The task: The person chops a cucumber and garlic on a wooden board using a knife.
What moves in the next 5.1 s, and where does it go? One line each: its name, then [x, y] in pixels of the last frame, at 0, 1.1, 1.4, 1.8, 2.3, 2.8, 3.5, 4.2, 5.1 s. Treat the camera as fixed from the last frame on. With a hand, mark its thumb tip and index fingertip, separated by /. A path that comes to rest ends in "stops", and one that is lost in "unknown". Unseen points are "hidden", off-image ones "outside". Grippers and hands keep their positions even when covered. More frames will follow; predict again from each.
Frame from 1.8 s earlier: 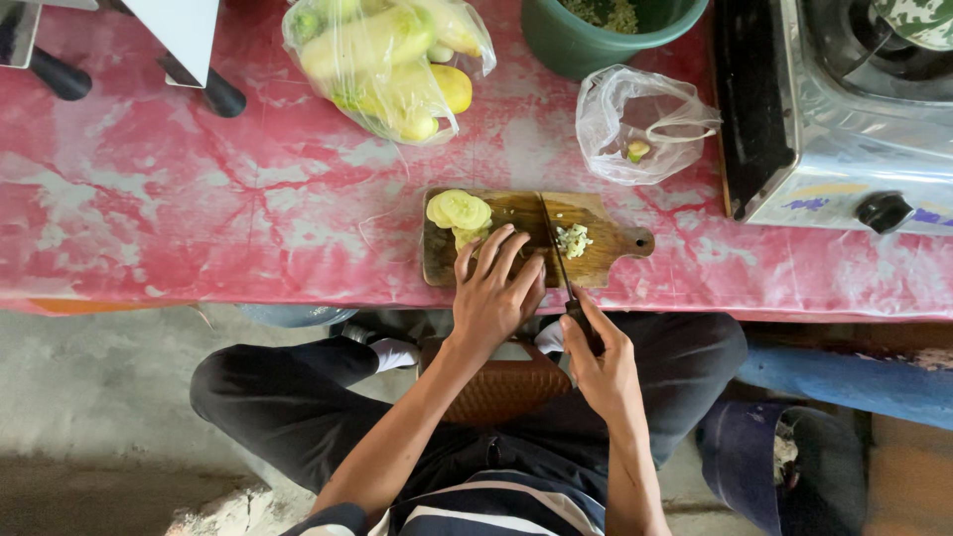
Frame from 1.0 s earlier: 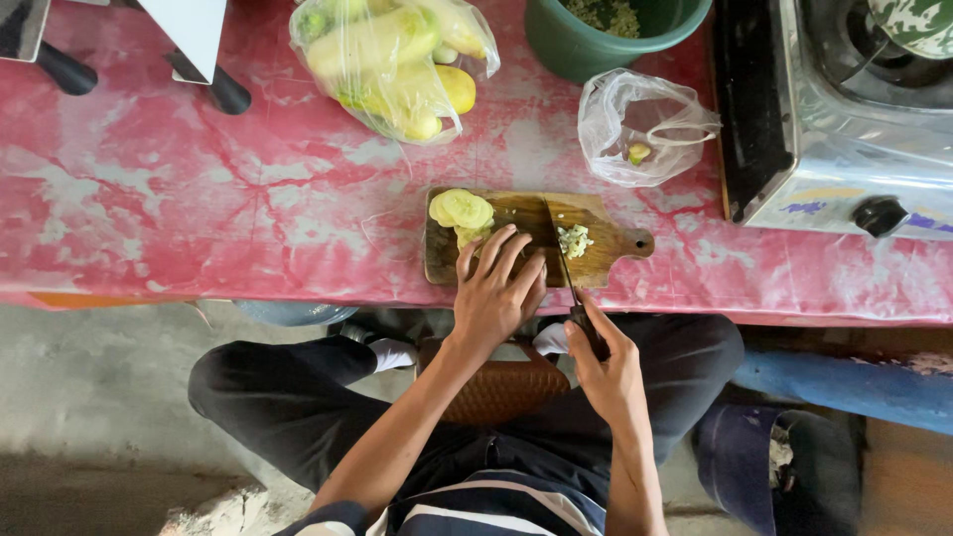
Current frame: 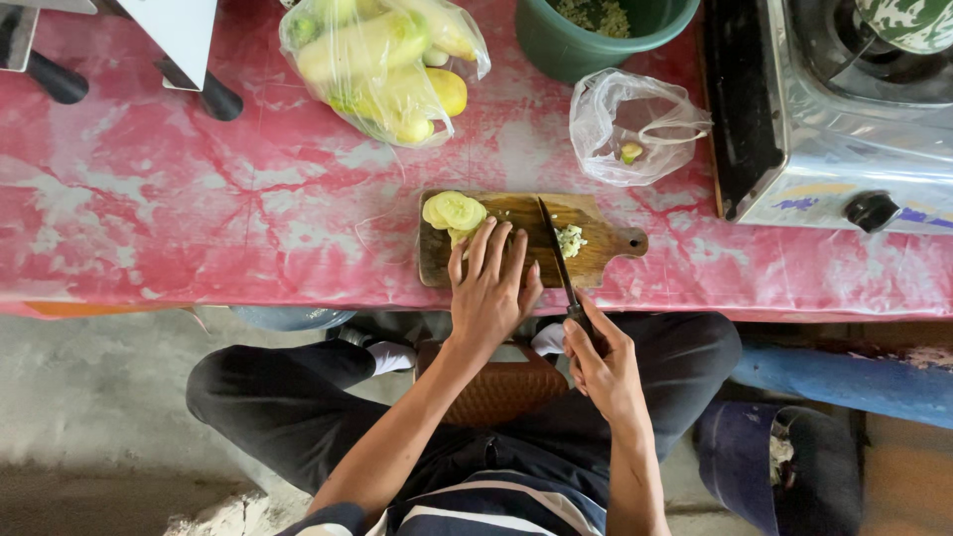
left hand: [532, 265]/[518, 234] [534, 269]/[529, 253] [533, 268]/[528, 250] [529, 269]/[526, 254] [526, 266]/[520, 255] [529, 268]/[526, 258] stops
right hand: [568, 324]/[574, 291] [558, 328]/[561, 292] [556, 318]/[563, 285] stops

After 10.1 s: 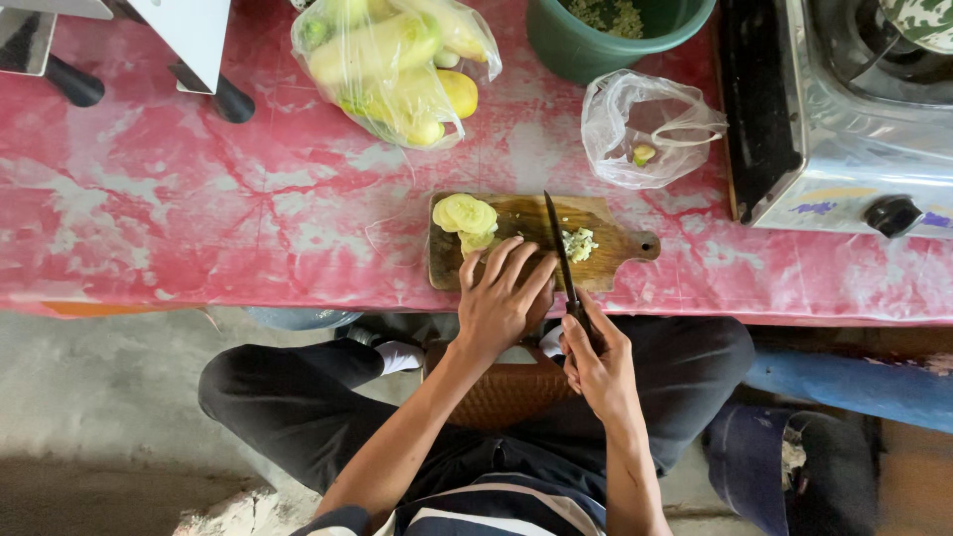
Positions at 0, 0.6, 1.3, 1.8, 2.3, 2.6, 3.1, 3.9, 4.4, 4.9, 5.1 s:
left hand: [546, 280]/[551, 256] [550, 285]/[554, 269] [543, 279]/[542, 257] [540, 275]/[535, 256] [540, 276]/[539, 263] stops
right hand: [566, 323]/[572, 288] [581, 331]/[590, 296] [565, 344]/[572, 305] [562, 346]/[568, 308] [567, 333]/[574, 297] [559, 338]/[566, 302] [556, 322]/[564, 287] [564, 319]/[571, 286] [559, 339]/[564, 305] [564, 322]/[569, 287] [562, 334]/[565, 297]

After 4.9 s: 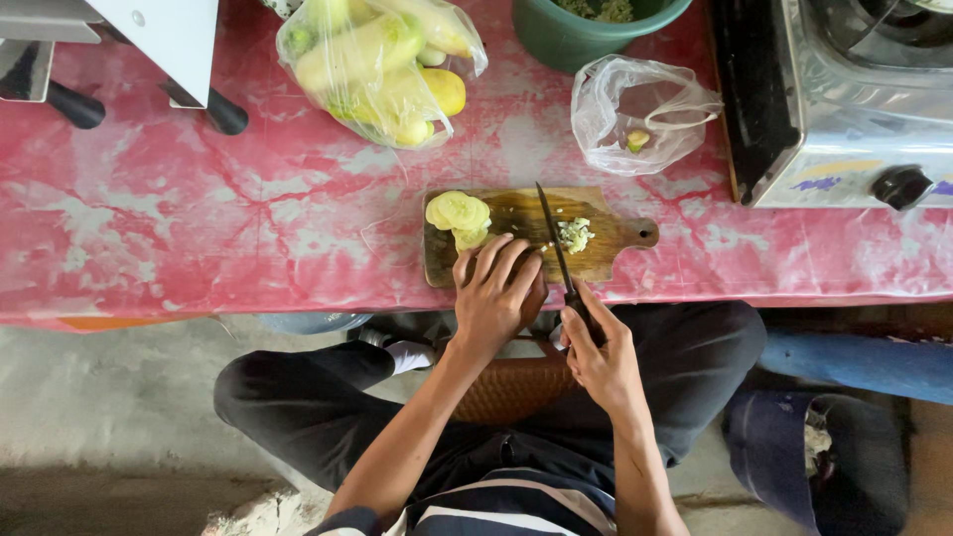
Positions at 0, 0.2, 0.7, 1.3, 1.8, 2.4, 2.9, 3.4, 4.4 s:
black-handled kitchen knife: [564, 268] [560, 275] [556, 274] [557, 277] [571, 275] [565, 278] [559, 283] [579, 277] [586, 280]
small stack of cucumber slices: hidden hidden hidden hidden hidden hidden [473, 219] [470, 219] [532, 246]
left hand: [535, 269]/[534, 258] [533, 268]/[534, 256] [533, 272]/[535, 258] [534, 273]/[535, 257] [535, 272]/[536, 257] [535, 271]/[534, 257] [470, 220]/[456, 187] [461, 218]/[458, 202] [549, 262]/[552, 249]
right hand: [565, 313]/[571, 278] [565, 326]/[568, 288] [556, 317]/[560, 280] [560, 325]/[565, 289] [572, 325]/[580, 288] [570, 328]/[575, 290] [571, 331]/[570, 296] [590, 324]/[584, 287] [588, 320]/[585, 284]

